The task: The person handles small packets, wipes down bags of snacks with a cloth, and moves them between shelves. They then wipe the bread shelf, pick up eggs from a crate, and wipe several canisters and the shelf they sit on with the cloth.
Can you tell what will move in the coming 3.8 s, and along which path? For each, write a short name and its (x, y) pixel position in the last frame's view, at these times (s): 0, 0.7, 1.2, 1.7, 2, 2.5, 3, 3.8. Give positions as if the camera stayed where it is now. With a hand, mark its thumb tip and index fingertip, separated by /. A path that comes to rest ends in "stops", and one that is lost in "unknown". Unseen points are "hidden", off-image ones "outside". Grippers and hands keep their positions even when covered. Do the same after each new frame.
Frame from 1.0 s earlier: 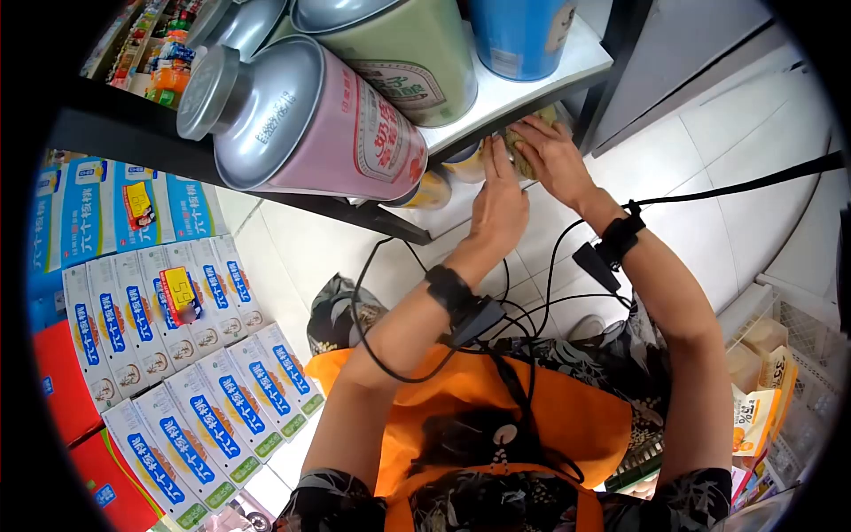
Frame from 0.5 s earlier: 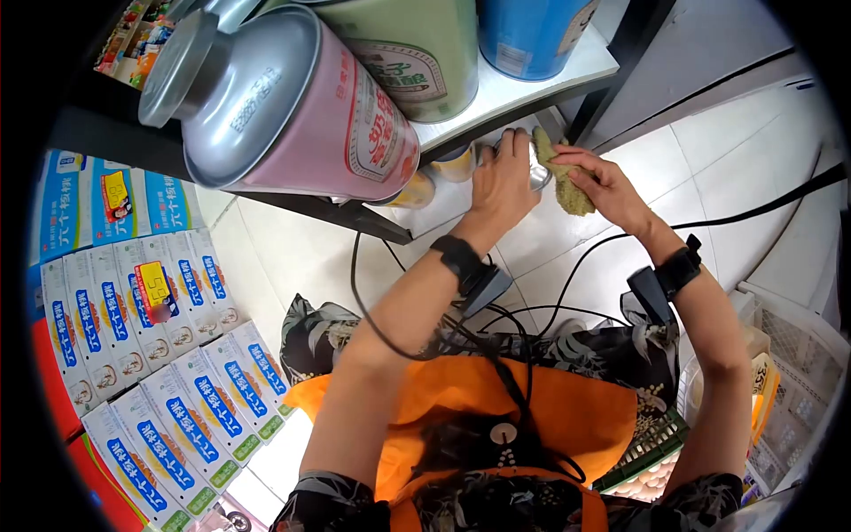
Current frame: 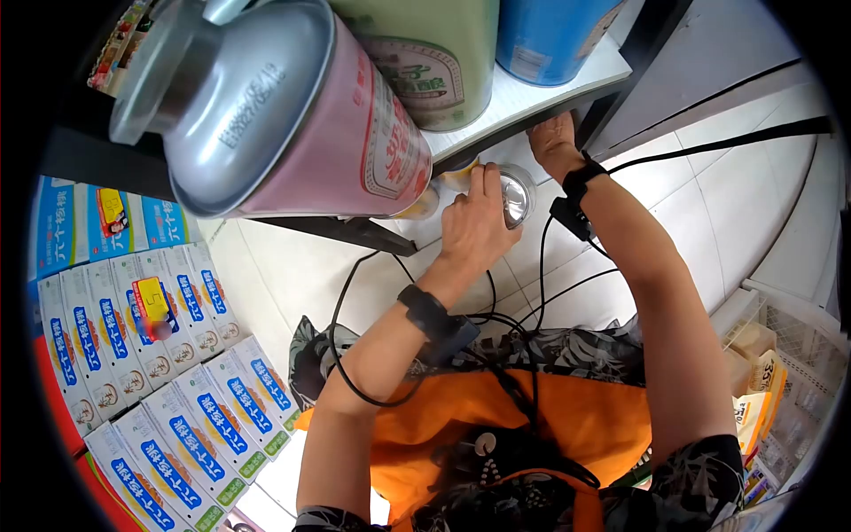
olive green cloth: (565, 182) (555, 180) (545, 162) (537, 146) (534, 141) (530, 131) (562, 219) (498, 182)
white can with silver pull-tab top: (509, 197) (527, 213) (496, 264) (496, 259) (496, 260) (496, 256) (539, 189) (544, 133)
yellow canister with grey cap: (460, 173) (460, 173) (460, 173) (460, 173) (460, 173) (460, 173) (460, 173) (469, 158)
left hand: (513, 223)/(492, 167) (529, 244)/(532, 192) (492, 291)/(498, 239) (495, 284)/(498, 234) (499, 287)/(498, 235) (500, 282)/(499, 232) (548, 211)/(531, 159) (477, 177)/(458, 144)
right hand: (540, 127)/(540, 117) (568, 179)/(564, 170) (501, 142)/(499, 121) (534, 172)/(541, 165) (493, 135)/(493, 128) (535, 159)/(537, 153) (567, 234)/(573, 237) (506, 200)/(510, 183)

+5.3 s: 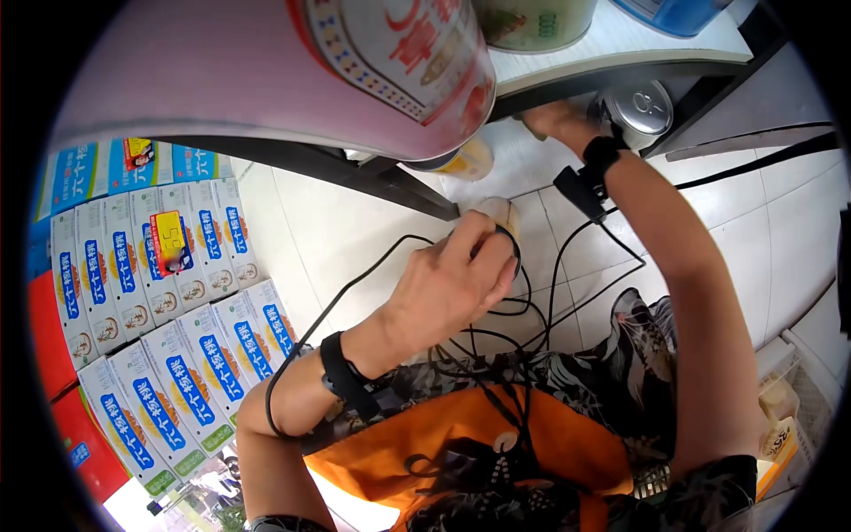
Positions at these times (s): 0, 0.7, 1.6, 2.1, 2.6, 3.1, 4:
olive green cloth: hidden (537, 157) (565, 147) (565, 155) (567, 138) (567, 165) hidden
yellow canister with grey cap: (495, 237) (497, 205) (519, 155) (516, 153) (516, 155) (521, 150) (580, 125)
left hand: (505, 263)/(499, 251) (510, 217)/(499, 185) (516, 131)/(509, 122) (528, 125)/(512, 131) (516, 119)/(509, 112) (539, 176)/(533, 111) (592, 164)/(546, 91)
right hand: (525, 111)/(523, 106) (543, 166)/(518, 155) (571, 131)/(550, 111) (546, 126)/(541, 114) (526, 127)/(537, 122) (552, 144)/(543, 119) (546, 199)/(542, 194)

